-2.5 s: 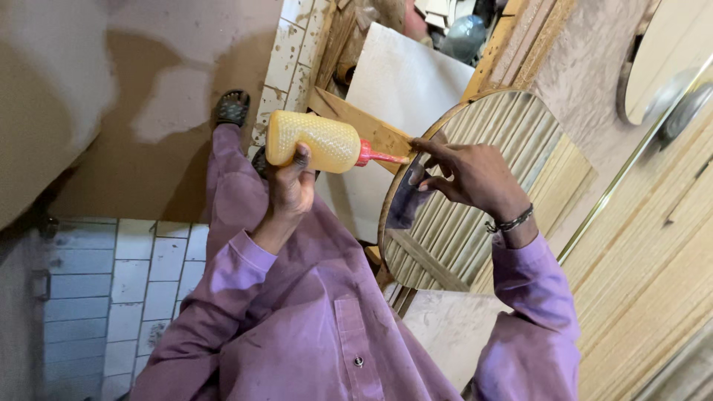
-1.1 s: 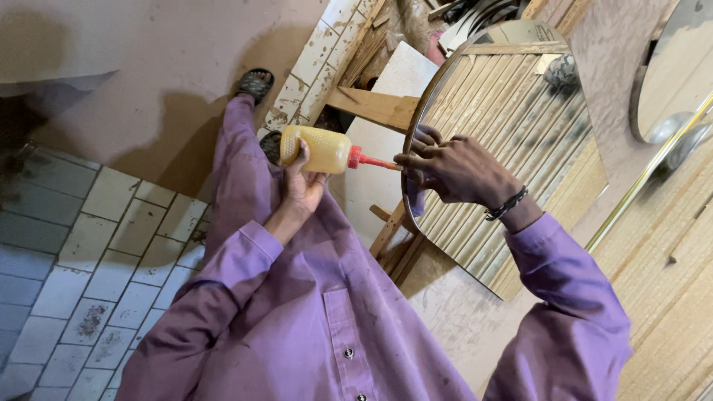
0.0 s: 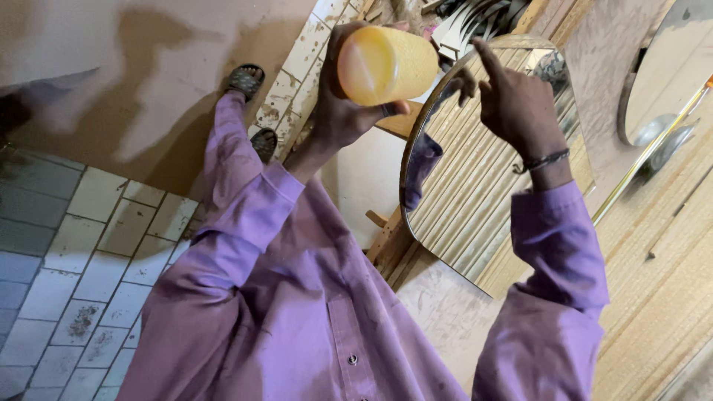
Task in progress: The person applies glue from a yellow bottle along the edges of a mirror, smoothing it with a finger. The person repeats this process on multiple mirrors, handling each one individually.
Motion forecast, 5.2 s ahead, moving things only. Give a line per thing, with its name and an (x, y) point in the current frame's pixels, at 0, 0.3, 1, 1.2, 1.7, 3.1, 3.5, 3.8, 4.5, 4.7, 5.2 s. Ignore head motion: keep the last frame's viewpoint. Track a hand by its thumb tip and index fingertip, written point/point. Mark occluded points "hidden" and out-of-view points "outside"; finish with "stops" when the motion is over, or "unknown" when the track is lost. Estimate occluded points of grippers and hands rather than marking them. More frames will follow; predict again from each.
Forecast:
yellow glue bottle with red nozzle: (390, 65) (375, 68) (327, 105) (325, 113) (315, 128) (300, 139) (332, 276) (371, 289) (366, 286) (356, 291) (377, 306)
arched mirror: (496, 165) (496, 165) (496, 165) (496, 165) (496, 165) (496, 165) (457, 101) (448, 133) (463, 120) (455, 130) (465, 112)
left hand: (410, 112)/(377, 33) (385, 88)/(358, 45) (314, 113)/(312, 91) (312, 122)/(310, 107) (301, 122)/(315, 114) (304, 99)/(303, 139) (294, 139)/(299, 147) (317, 136)/(315, 124) outside outside (380, 122)/(381, 106)
right hand: (487, 89)/(484, 37) (488, 94)/(479, 41) (466, 102)/(431, 81) (455, 113)/(419, 94) (451, 165)/(412, 158) (310, 202)/(379, 225) (322, 261)/(357, 299) (371, 276)/(389, 305) (358, 270)/(383, 298) (342, 274)/(370, 309) (363, 291)/(399, 332)

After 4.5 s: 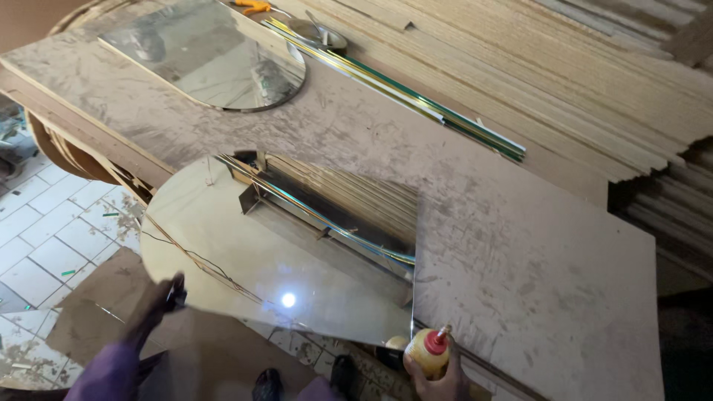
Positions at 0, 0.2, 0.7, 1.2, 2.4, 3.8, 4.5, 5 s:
yellow glue bottle with red nozzle: (428, 351) (410, 385) (416, 379) (261, 335) (62, 329) (146, 336) (202, 337) (212, 335)
arched mirror: (292, 245) (309, 238) (285, 244) (238, 259) stops
left hand: (183, 272)/(182, 282) (215, 240)/(215, 244) (295, 303)/(288, 295) (292, 357)/(246, 326) (55, 342)/(53, 326) (143, 346)/(138, 331) (201, 351)/(191, 343) (201, 350)/(206, 337)
right hand: (409, 358)/(446, 333) (390, 397)/(434, 372) (398, 391)/(448, 361) (263, 350)/(286, 278) (205, 245)/(198, 212) (235, 282)/(213, 267) (245, 264)/(211, 265) (237, 236)/(211, 265)

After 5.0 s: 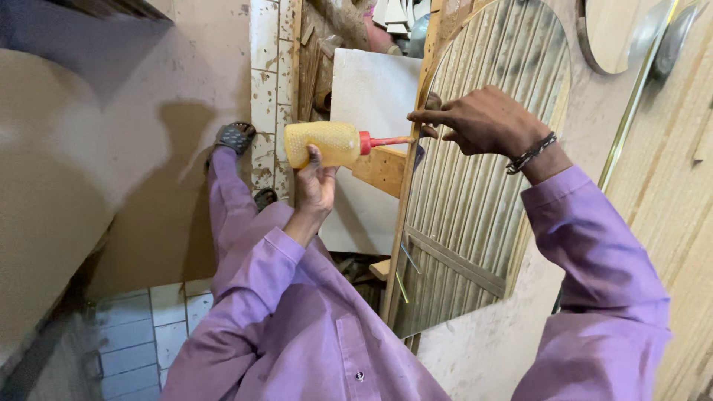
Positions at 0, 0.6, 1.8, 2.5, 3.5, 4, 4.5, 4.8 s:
yellow glue bottle with red nozzle: (325, 145) (328, 167) (337, 172) (323, 174) (315, 194) (307, 217) (286, 222) (292, 211)
left hand: (313, 150)/(313, 135) (316, 168)/(318, 158) (358, 211)/(317, 136) (332, 188)/(319, 147) (312, 202)/(304, 188) (303, 222)/(310, 208) (274, 226)/(289, 210) (280, 214)/(298, 201)
right hand: (461, 127)/(412, 113) (445, 134)/(411, 125) (450, 179)/(421, 163) (448, 134)/(410, 105) (437, 181)/(387, 164) (430, 203)/(380, 182) (414, 225)/(388, 204) (429, 120)/(389, 105)

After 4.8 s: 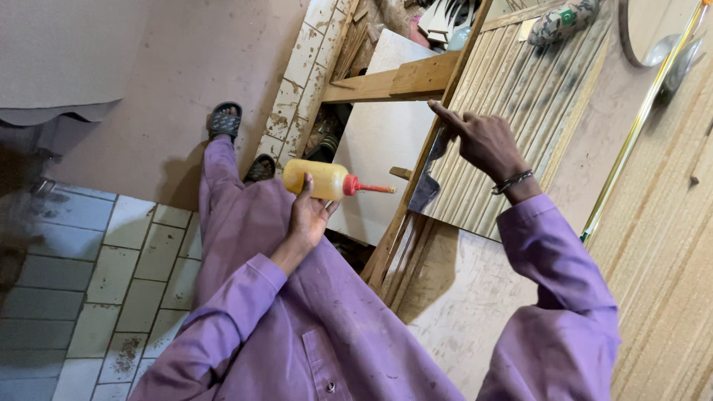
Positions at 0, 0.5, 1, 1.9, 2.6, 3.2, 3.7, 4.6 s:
yellow glue bottle with red nozzle: (316, 179) (330, 183) (301, 159) (275, 153) (285, 143) (314, 118) (397, 158) outside
arched mirror: (516, 84) (516, 84) (516, 84) (551, 88) (477, 141) stops
left hand: (307, 178)/(322, 173) (321, 177)/(331, 177) (290, 154)/(300, 157) (254, 145)/(274, 145) (267, 133)/(285, 136) (297, 103)/(313, 110) (381, 142)/(387, 174) outside
right hand: (466, 128)/(434, 105) (475, 111)/(444, 94) (456, 187)/(420, 172) (461, 114)/(466, 77) (420, 211)/(406, 181) (406, 185)/(384, 167) (384, 179)/(447, 166) (405, 31)/(412, 20)

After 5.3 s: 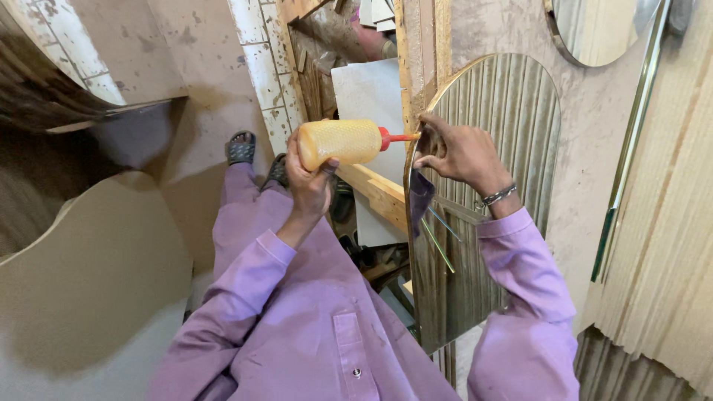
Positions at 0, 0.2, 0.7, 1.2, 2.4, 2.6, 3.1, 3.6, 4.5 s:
yellow glue bottle with red nozzle: (341, 143) (335, 147) (330, 170) (310, 168) (421, 109) (519, 118) (651, 51) stops
arched mirror: (483, 198) (483, 198) (483, 198) (483, 198) (483, 198) (483, 198) (414, 194) (365, 132) outside
left hand: (337, 159)/(310, 124) (324, 160)/(305, 133) (311, 174)/(310, 159) (286, 171)/(293, 160) (361, 139)/(368, 153) (304, 101)/(294, 100) (337, 87)/(334, 99) (250, 27)/(219, 45) outside
right hand: (413, 164)/(422, 114) (417, 169)/(414, 126) (425, 191)/(406, 153) (428, 154)/(412, 134) (417, 123)/(469, 112) (509, 104)/(561, 129) (439, 148)/(487, 143) (425, 251)/(438, 262) outside

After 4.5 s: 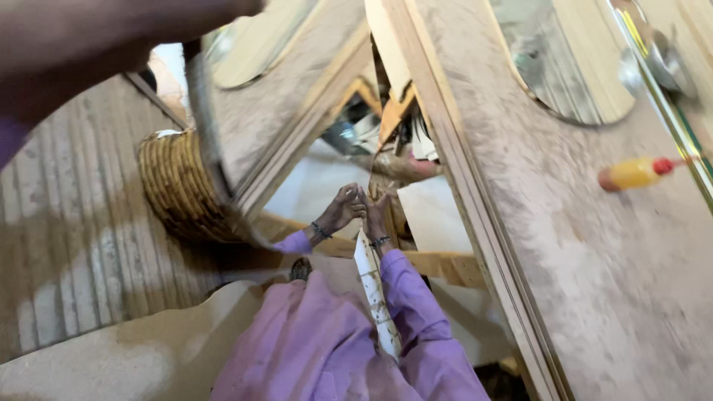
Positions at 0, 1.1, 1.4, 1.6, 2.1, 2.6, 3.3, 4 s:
arched mirror: (295, 134) (223, 122) (221, 124) (223, 122) (236, 134) stops
arched mirror: (563, 50) (563, 50) (563, 50) (563, 50) (563, 50) (543, 65) (488, 60) (414, 118)
left hand: (328, 136)/(327, 126) (204, 125)/(194, 118) (202, 128)/(190, 121) (202, 123)/(189, 116) (219, 108)/(219, 102) outside (401, 45)/(387, 3) (342, 135)/(338, 137)
right hand: (358, 187)/(375, 185) (377, 123)/(380, 115) (421, 125)/(429, 120) (420, 128)/(432, 120) (474, 131)/(487, 131) (567, 122)/(611, 133) (577, 128)/(612, 125) (601, 127)/(681, 136)

